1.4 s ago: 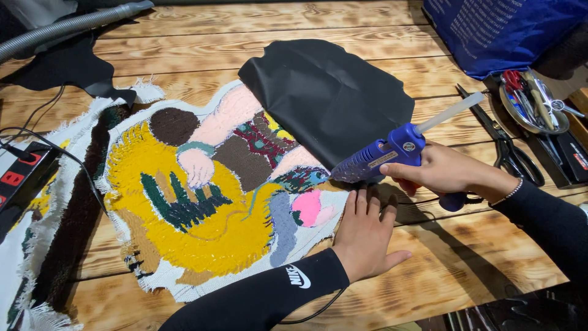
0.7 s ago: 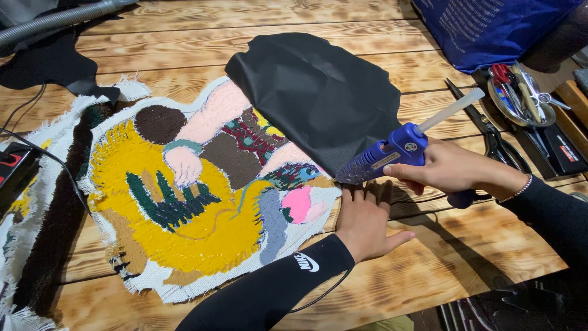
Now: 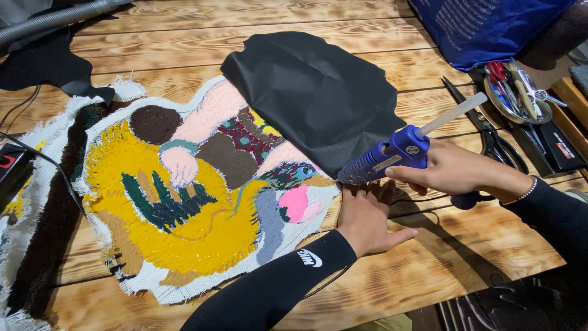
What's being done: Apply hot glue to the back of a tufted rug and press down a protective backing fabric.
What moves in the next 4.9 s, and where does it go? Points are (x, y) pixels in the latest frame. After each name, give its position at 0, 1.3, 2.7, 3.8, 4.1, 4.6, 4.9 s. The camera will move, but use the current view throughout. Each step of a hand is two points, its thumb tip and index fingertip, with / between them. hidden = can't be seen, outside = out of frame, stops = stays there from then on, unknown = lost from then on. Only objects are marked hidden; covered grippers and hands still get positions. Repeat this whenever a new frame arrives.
blue hot glue gun: (397, 154) (380, 151) (346, 142) (385, 145) (378, 136) (378, 131) (389, 146)
left hand: (414, 233)/(382, 184) (412, 239)/(370, 211) (412, 237)/(380, 180) (409, 237)/(376, 191) (411, 241)/(384, 200) (415, 240)/(393, 195) (366, 209)/(362, 203)
right hand: (386, 175)/(413, 184) (368, 170)/(401, 189) (337, 160)/(371, 178) (372, 165)/(391, 178) (368, 154)/(368, 170) (370, 146)/(367, 161) (385, 153)/(368, 170)

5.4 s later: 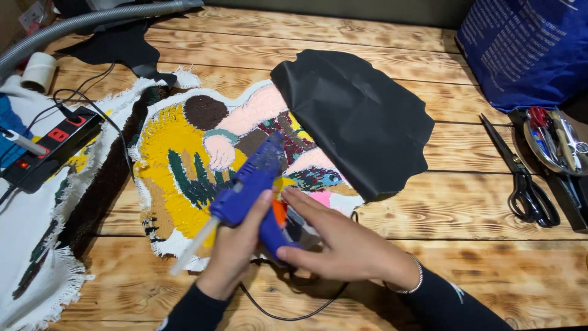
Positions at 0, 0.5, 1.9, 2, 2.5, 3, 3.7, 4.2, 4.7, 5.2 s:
blue hot glue gun: (252, 191) (154, 182) (118, 193) stops
large black backing fabric: (354, 113) (346, 117) (372, 121) (377, 104) (279, 135) (245, 172) (241, 169) (246, 166) (252, 172) (253, 173)
left hand: (265, 197)/(265, 185) (164, 182)/(165, 180) (357, 52)/(338, 79) outside/(340, 38) outside/(163, 34) (90, 137)/(90, 143) (113, 111)/(121, 109) (129, 108)/(132, 83) (129, 112)/(131, 85) (130, 120)/(136, 100)
right hand: (284, 255)/(287, 196) (409, 127)/(429, 137) (459, 54)/(444, 55) (462, 36)/(445, 38) (290, 117)/(291, 122) (318, 172)/(317, 144) (304, 157)/(311, 130) (288, 127)/(298, 105) (265, 112)/(279, 90) (246, 110)/(251, 89)

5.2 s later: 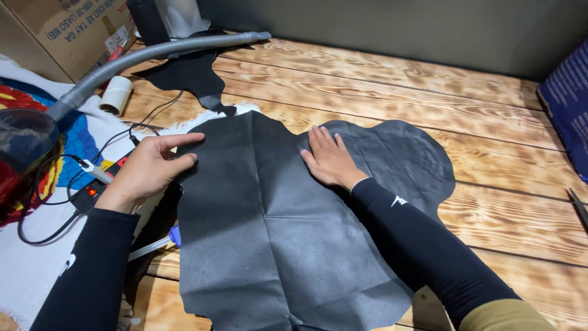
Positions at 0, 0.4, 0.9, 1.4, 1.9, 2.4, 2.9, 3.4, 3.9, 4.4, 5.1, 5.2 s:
left hand: (194, 160)/(203, 139) (196, 158)/(197, 144) (194, 155)/(193, 144) (364, 154)/(351, 134) (351, 156)/(335, 136) (353, 174)/(340, 150) (372, 241)/(373, 209) (387, 263)/(398, 233) (397, 287)/(403, 273) (375, 275)/(383, 243) (381, 241)/(369, 228) (375, 202)/(371, 177)
right hand: (304, 152)/(312, 129) (321, 137)/(322, 119) (315, 150)/(313, 129) (347, 160)/(340, 135) (362, 152)/(360, 133) (368, 157)/(368, 136) (368, 160)/(367, 140) (369, 160)/(369, 140) (365, 160)/(365, 140) (365, 161)/(365, 141) (377, 189)/(378, 161) (377, 189)/(379, 161)

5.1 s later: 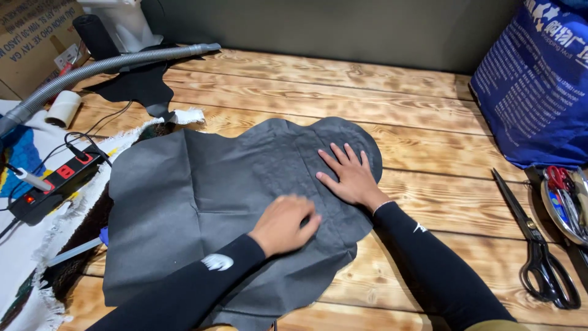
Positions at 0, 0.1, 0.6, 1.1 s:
left hand: (319, 224)/(312, 215) (316, 189)/(312, 166) (307, 149)/(294, 130) (290, 149)/(278, 131)
right hand: (318, 177)/(320, 151) (318, 177)/(321, 151) (320, 169)/(321, 146) (317, 147)/(326, 126)

